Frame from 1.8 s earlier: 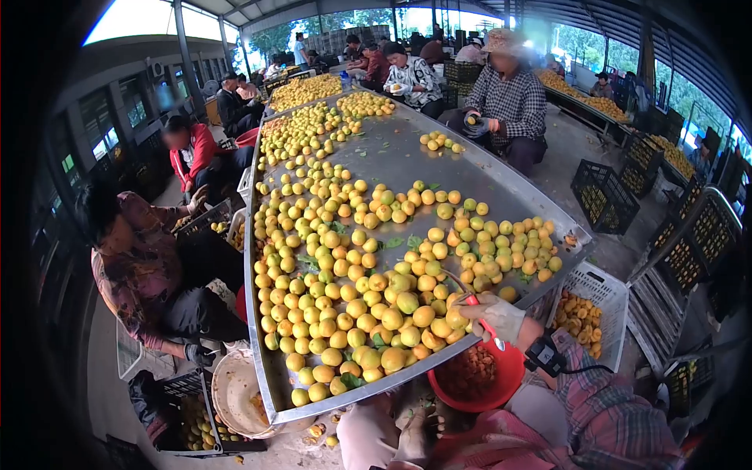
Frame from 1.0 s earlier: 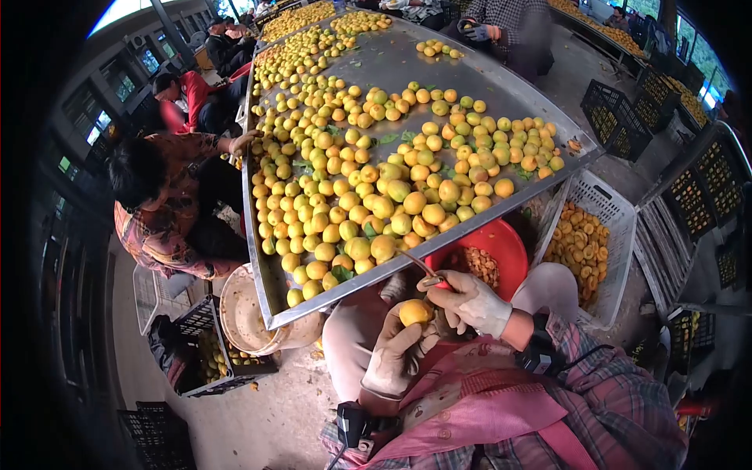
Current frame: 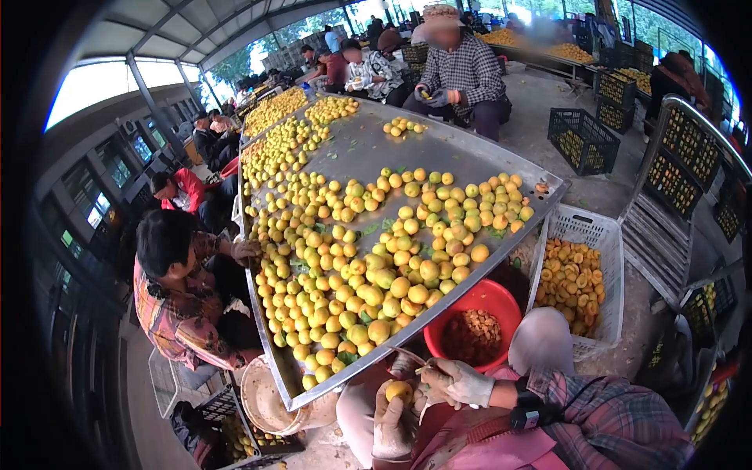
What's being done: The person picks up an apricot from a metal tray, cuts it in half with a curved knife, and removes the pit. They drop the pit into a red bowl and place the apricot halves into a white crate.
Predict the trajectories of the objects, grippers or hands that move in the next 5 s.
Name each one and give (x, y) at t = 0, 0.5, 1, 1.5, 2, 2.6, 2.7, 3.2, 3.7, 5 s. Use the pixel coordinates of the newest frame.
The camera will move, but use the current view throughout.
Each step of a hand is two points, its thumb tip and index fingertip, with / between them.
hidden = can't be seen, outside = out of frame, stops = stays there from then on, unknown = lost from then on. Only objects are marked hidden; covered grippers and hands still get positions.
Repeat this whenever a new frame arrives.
curved knife with red handle: (428, 365) (424, 383) (426, 385) (420, 388) (421, 383) (419, 389) (421, 386) (432, 393) (437, 398) (437, 398)
left hand: (394, 398)/(395, 383) (395, 405)/(398, 378) (409, 402)/(409, 379) (406, 405)/(407, 389) (408, 401)/(405, 386) (395, 404)/(399, 381) (385, 404)/(400, 379) (394, 402)/(400, 381) (401, 405)/(405, 385) (415, 407)/(414, 384)
right hand: (423, 374)/(420, 379) (426, 393)/(417, 373) (426, 394)/(418, 371) (418, 400)/(410, 375) (421, 399)/(411, 378) (422, 385)/(422, 407) (423, 390)/(418, 396) (442, 408)/(434, 401) (449, 412)/(441, 401) (435, 413)/(435, 394)

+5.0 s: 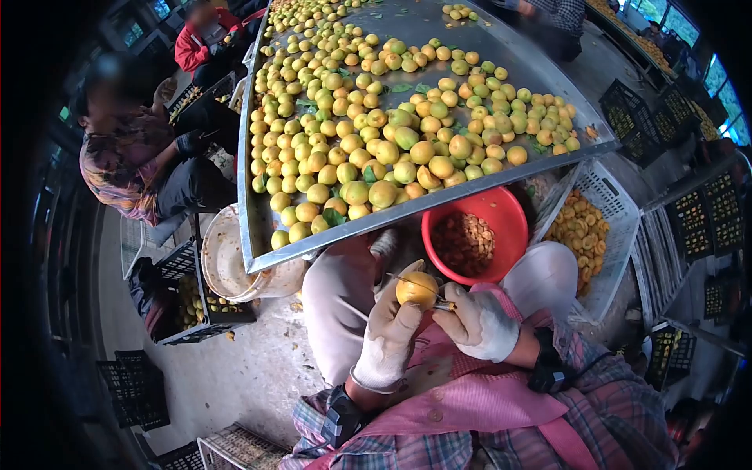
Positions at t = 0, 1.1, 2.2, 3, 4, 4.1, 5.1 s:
curved knife with red handle: (443, 302) (440, 303) (438, 307) (457, 342) (456, 339) (457, 341) (468, 314)
yellow apricot: (416, 290) (410, 287) (406, 293) (431, 339) (432, 331) (433, 335) (447, 302)
left hand: (424, 307)/(422, 273) (422, 304)/(415, 275) (433, 303)/(406, 276) (444, 347)/(445, 329) (454, 343)/(445, 320) (455, 346)/(444, 320) (462, 316)/(447, 298)
right hand: (434, 321)/(442, 295) (431, 320)/(441, 298) (426, 312)/(421, 273) (441, 356)/(413, 323) (442, 350)/(416, 312) (443, 352)/(418, 317) (457, 331)/(443, 288)

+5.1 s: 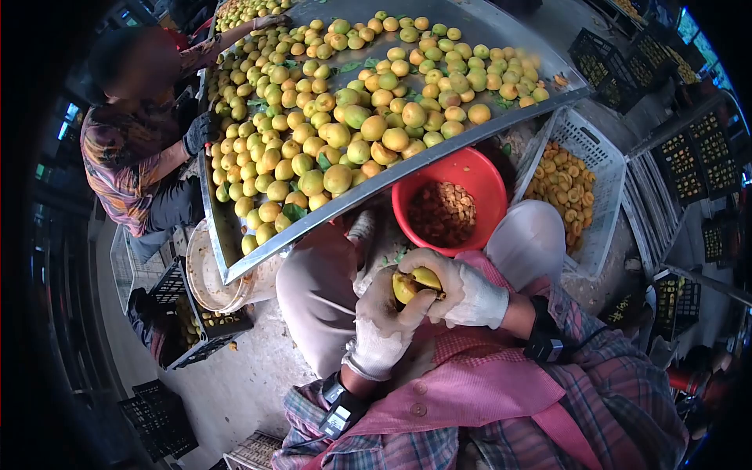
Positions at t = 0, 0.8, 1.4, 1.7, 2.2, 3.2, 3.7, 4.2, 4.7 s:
curved knife with red handle: (437, 294) (603, 204) (486, 258) (496, 221) (433, 241) (428, 242) (452, 220) (409, 268) (436, 221)
yellow apricot: (412, 284) (385, 278) (378, 281) (386, 285) (371, 286) (403, 297) (405, 302) (415, 320) (400, 298)
left hand: (430, 297)/(412, 280) (397, 289)/(382, 254) (393, 288)/(380, 259) (410, 290)/(394, 270) (399, 283)/(383, 270) (424, 299)/(412, 281) (372, 273)/(415, 286) (399, 297)/(419, 303) (370, 270)/(406, 284)
right hand: (428, 313)/(405, 270) (599, 174)/(621, 166) (473, 256)/(457, 250) (455, 228)/(457, 250) (389, 241)/(399, 255) (387, 261)/(399, 274) (409, 223)/(425, 256) (372, 294)/(390, 302) (393, 224)/(401, 251)

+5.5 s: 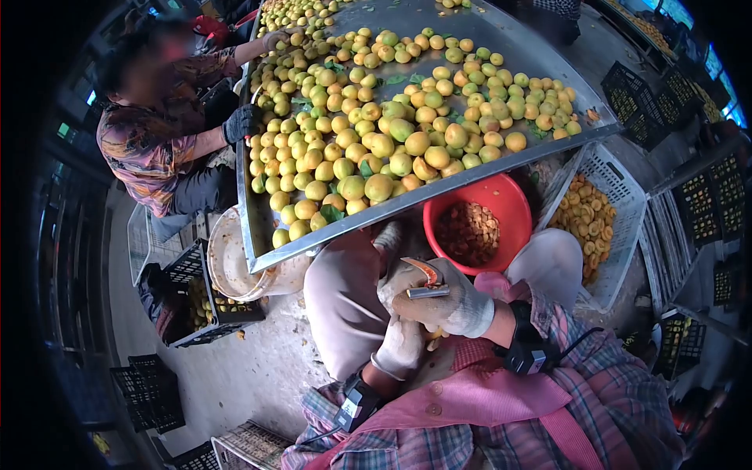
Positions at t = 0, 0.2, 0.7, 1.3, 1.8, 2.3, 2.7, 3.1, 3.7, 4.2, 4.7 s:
curved knife with red handle: (431, 286) (429, 291) (456, 296) (478, 252) (432, 329) (427, 274) (455, 252) (466, 261) (624, 236) (554, 129) (528, 105)
yellow apricot: (436, 335) (435, 339) (436, 346) (433, 319) (419, 299) (402, 275) (405, 280) (430, 274) hidden hidden hidden
left hand: (425, 310)/(432, 308) (430, 308)/(444, 312) (443, 342)/(455, 328) (411, 289)/(440, 302) (436, 315)/(441, 317) (387, 279)/(405, 265) (376, 266)/(407, 264) (410, 259)/(435, 250) (398, 253)/(425, 252) (414, 256)/(433, 255) (416, 230)/(431, 228)
right hand: (395, 306)/(403, 306) (396, 316)/(406, 311) (412, 324)/(416, 315) (437, 259)/(445, 271) (396, 340)/(408, 331) (410, 289)/(403, 275) (434, 264)/(429, 252) (448, 274)/(444, 269) (618, 220)/(617, 213) (548, 134)/(549, 128) (523, 113)/(528, 104)

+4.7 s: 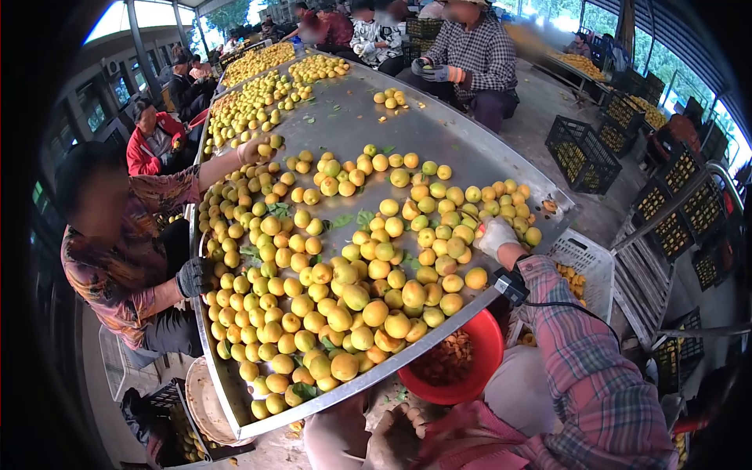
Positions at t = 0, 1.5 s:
curved knife with red handle: (483, 227) (431, 437)
left hand: (390, 413)/(404, 408) (394, 467)/(379, 435)
right hand: (480, 238)/(483, 224) (416, 432)/(407, 436)

